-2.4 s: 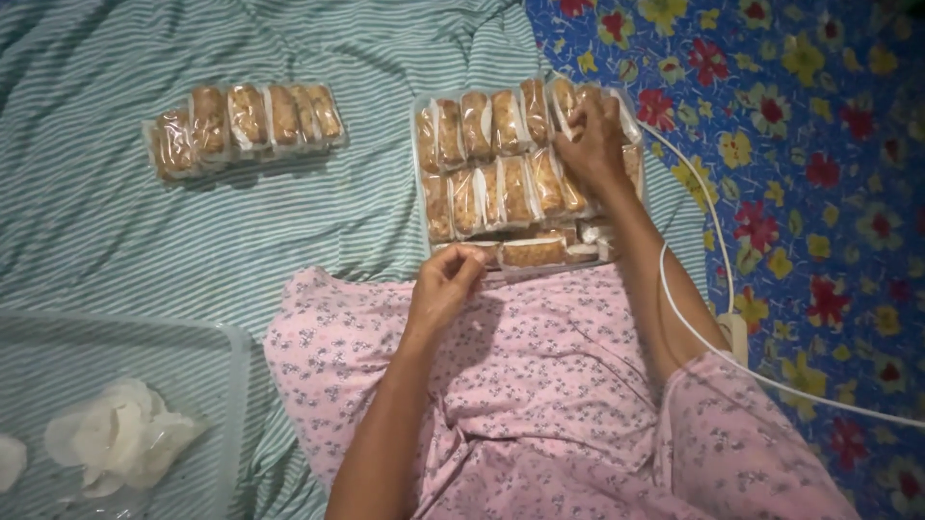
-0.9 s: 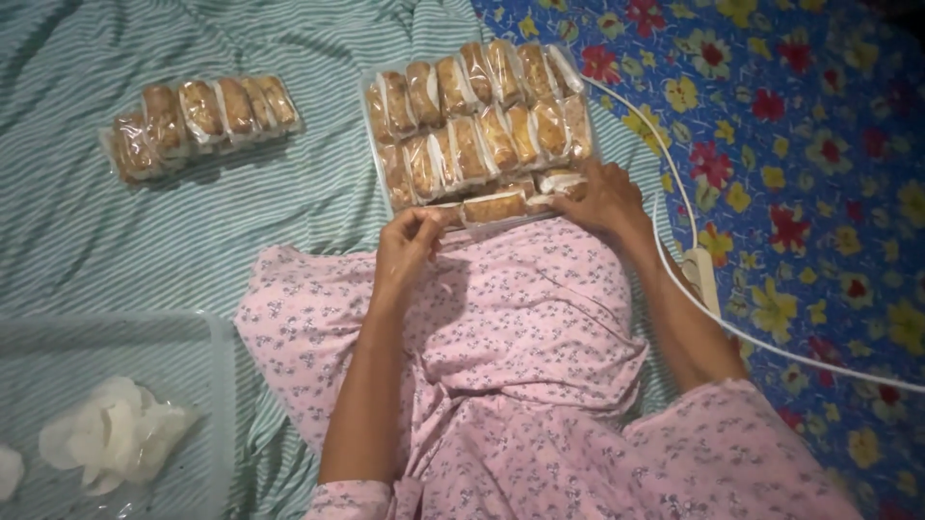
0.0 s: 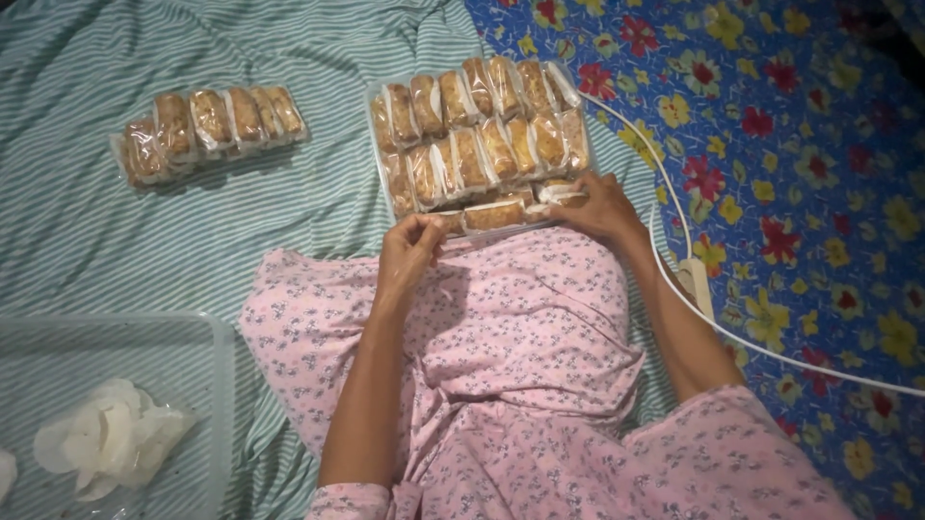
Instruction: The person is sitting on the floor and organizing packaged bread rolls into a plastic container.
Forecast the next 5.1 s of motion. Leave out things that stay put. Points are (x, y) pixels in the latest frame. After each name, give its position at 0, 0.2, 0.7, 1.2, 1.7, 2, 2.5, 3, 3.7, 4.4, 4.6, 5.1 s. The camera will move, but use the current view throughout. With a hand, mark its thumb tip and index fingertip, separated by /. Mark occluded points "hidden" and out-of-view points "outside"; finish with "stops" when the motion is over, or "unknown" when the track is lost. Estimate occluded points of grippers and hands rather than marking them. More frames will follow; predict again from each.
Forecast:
wrapped golden bread roll: (561, 191) (558, 191) (561, 190) (585, 95) (546, 75) (532, 81) (543, 82) (535, 87) stops
wrapped golden bread roll: (493, 215) (493, 215) (493, 215) (493, 215) (493, 215) (493, 215) (493, 215) (493, 215) (496, 221) (497, 227) (506, 203) (473, 97)
left hand: (440, 225)/(442, 229) (439, 225)/(442, 230) (441, 226)/(444, 229) (449, 224)/(449, 233) (456, 217)/(460, 225) (460, 219)/(462, 227) (462, 225)/(464, 232) (461, 222)/(464, 230) (453, 236)/(453, 235) (449, 241)/(449, 241) (448, 242)/(449, 240) (457, 239)/(457, 237)
right hand: (536, 218)/(569, 195) (532, 223)/(570, 193) (537, 213)/(570, 191) (564, 107)/(598, 75) (545, 109)/(534, 41) (554, 106)/(512, 54) (554, 80)/(549, 54) (549, 87)/(544, 65) (507, 230)/(501, 211) (509, 241)/(503, 221) (501, 225)/(503, 211) (461, 109)/(479, 102)

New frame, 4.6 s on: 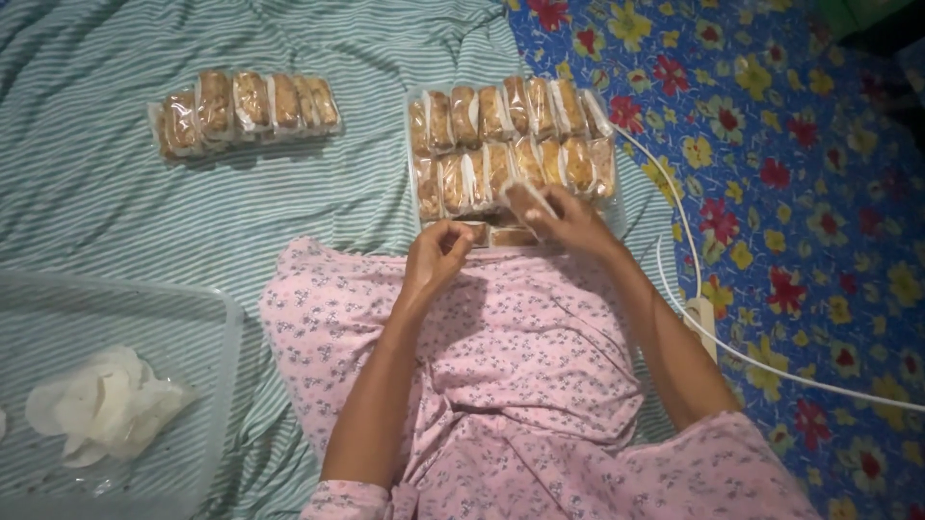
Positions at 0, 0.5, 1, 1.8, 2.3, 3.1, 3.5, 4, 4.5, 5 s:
wrapped golden bread roll: (529, 208) (504, 103) (508, 97) (510, 91) (526, 115) stops
right hand: (525, 227)/(528, 215) (495, 115)/(512, 110) (501, 117)/(502, 117) (502, 114)/(503, 111) (529, 189)/(528, 167) (583, 237)/(586, 217) (582, 251)/(581, 234) (593, 247)/(599, 231) (569, 241)/(600, 230) (560, 239)/(604, 231)

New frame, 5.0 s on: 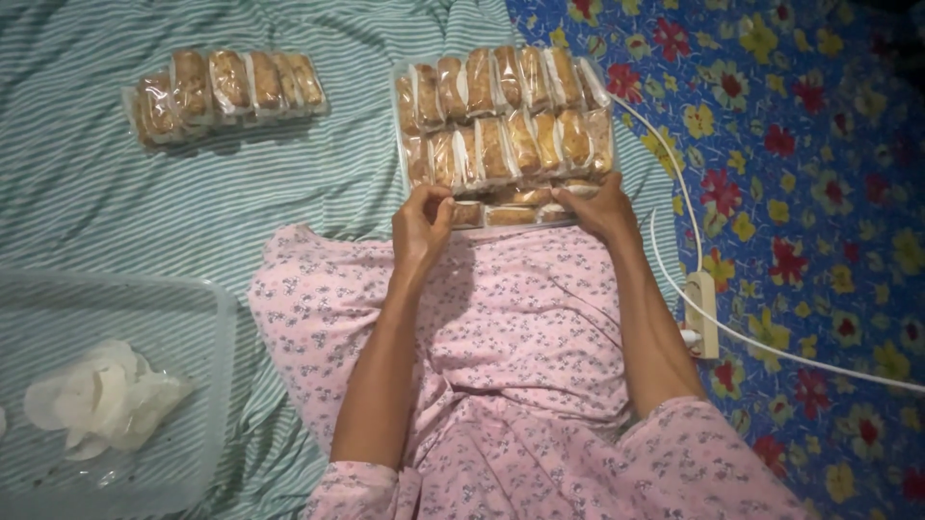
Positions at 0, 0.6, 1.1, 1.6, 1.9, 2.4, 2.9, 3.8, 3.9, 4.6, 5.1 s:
wrapped golden bread roll: (580, 188) (599, 187) (643, 99) (625, 62) (602, 54) (599, 62) (556, 63) (612, 60) stops
wrapped golden bread roll: (263, 82) (263, 82) (263, 82) (263, 82) (263, 82) (263, 82) (263, 82) (327, 69) (326, 70) (339, 83) (341, 81)
left hand: (453, 203)/(452, 195) (454, 205)/(453, 198) (455, 203)/(456, 199) (469, 199)/(473, 202) (468, 199)/(472, 197) (471, 199)/(476, 200) (479, 216)/(479, 213) (504, 241)/(500, 252) (498, 236)/(495, 251) (486, 230)/(505, 219) (516, 244)/(523, 246)
right hand: (553, 193)/(598, 185) (580, 193)/(622, 172) (630, 113)/(650, 75) (617, 70)/(628, 45) (594, 63)/(611, 38) (598, 78)/(598, 62) (555, 78)/(561, 45) (345, 118)/(320, 37) (338, 120)/(315, 49) (340, 121)/(317, 53) (341, 121)/(326, 48)

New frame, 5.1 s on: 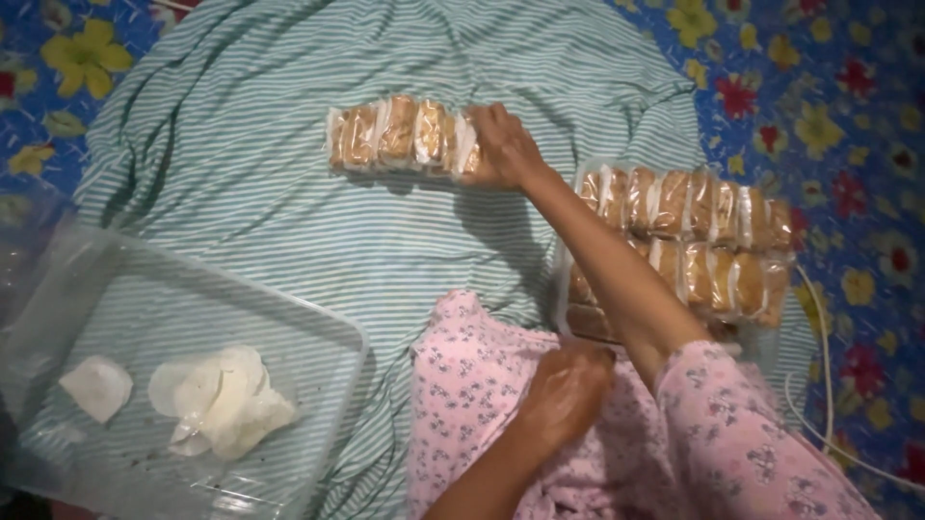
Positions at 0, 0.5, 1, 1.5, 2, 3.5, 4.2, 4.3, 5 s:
wrapped golden bread roll: (468, 144) (604, 229) (582, 285) (592, 331) (572, 319) (560, 250) (565, 247) (565, 249) (581, 245)
wrapped golden bread roll: (396, 129) (396, 129) (396, 129) (396, 129) (396, 129) (396, 129) (396, 129) (396, 129) (337, 119)
left hand: (600, 372)/(605, 376) (572, 286)/(569, 272) (570, 301)/(566, 296) (591, 349)/(584, 337) (568, 339)/(562, 314) (567, 264)/(554, 253) (571, 274)/(547, 257) (556, 263)/(536, 248) (339, 133)/(296, 108)
right hand: (458, 185)/(469, 115) (576, 268)/(628, 176) (555, 342)/(624, 260) (582, 348)/(611, 314) (590, 353)/(600, 320) (620, 358)/(608, 331) stops

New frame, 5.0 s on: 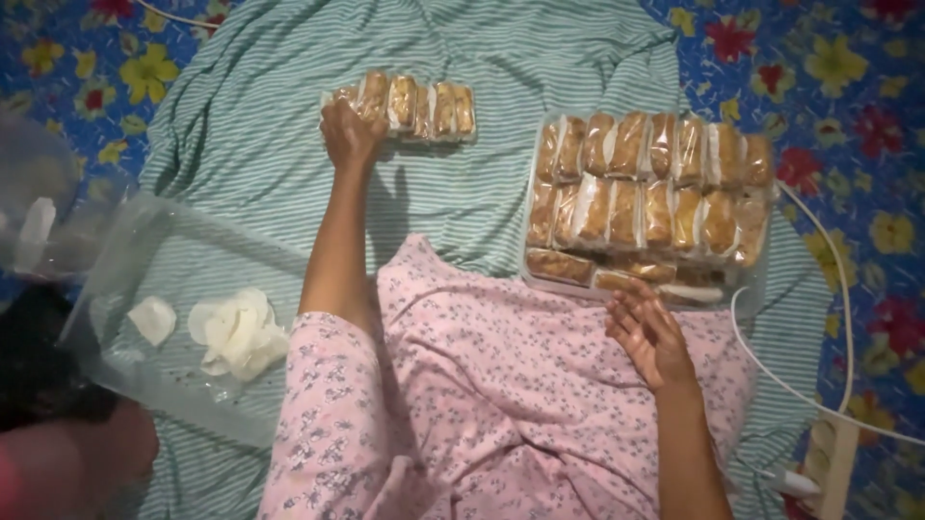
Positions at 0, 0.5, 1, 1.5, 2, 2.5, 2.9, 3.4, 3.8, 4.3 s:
wrapped golden bread roll: (370, 98) (370, 98) (371, 100) (394, 111) (608, 260) (654, 303) (625, 261) (634, 284) (577, 217) (567, 201)
left hand: (380, 118)/(345, 100) (374, 114)/(354, 96) (382, 113)/(355, 94) (404, 134)/(391, 128) (596, 281)/(594, 244) (631, 332)/(638, 296) (611, 300)/(605, 264) (626, 320)/(626, 289) (581, 241)/(559, 222) (577, 240)/(557, 223)
right hand: (645, 303)/(633, 283) (643, 303)/(632, 281) (641, 304)/(632, 282) (642, 306)/(632, 281) (640, 324)/(636, 294) (647, 316)/(649, 299) (684, 304)/(682, 285) (627, 308)/(638, 285) (582, 271)/(595, 237) (594, 286)/(599, 259)

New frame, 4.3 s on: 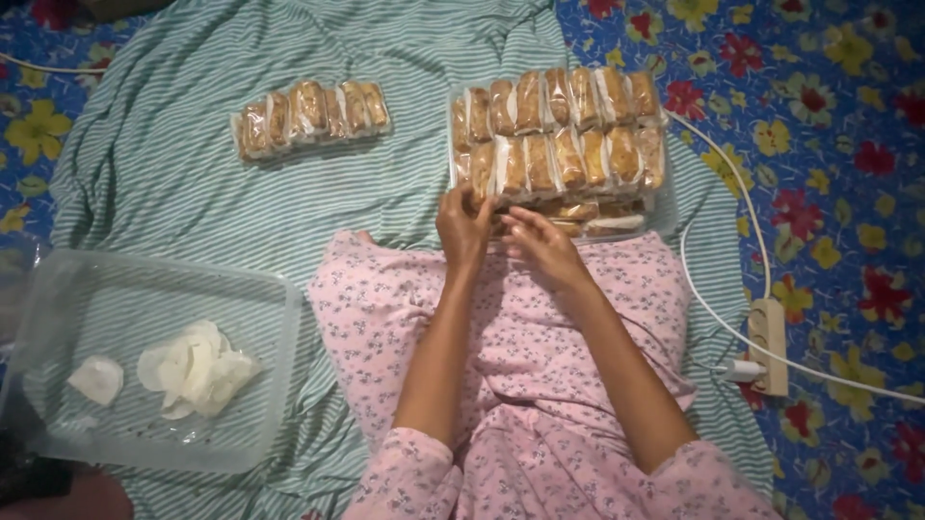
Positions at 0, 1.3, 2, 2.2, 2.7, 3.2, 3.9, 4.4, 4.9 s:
wrapped golden bread roll: (481, 170) (492, 193) stops
wrapped golden bread roll: (374, 105) (374, 105) (413, 117) (402, 117) (403, 131) (437, 116) (604, 268) (590, 319) (576, 350)
left hand: (497, 203)/(475, 191) (413, 189)/(414, 190) (503, 180)/(503, 196) (505, 186)/(507, 196) (513, 204)/(509, 200) (505, 205)/(502, 206) (486, 233)/(473, 219) (461, 237)/(459, 232) (445, 233)/(445, 228)
right hand: (514, 236)/(516, 212) (551, 232)/(542, 213) (408, 153)/(385, 83) (399, 153)/(370, 83) (399, 159)/(373, 106) (415, 152)/(427, 58) (577, 316)/(632, 246) (572, 394)/(615, 308) (572, 452)/(600, 348)

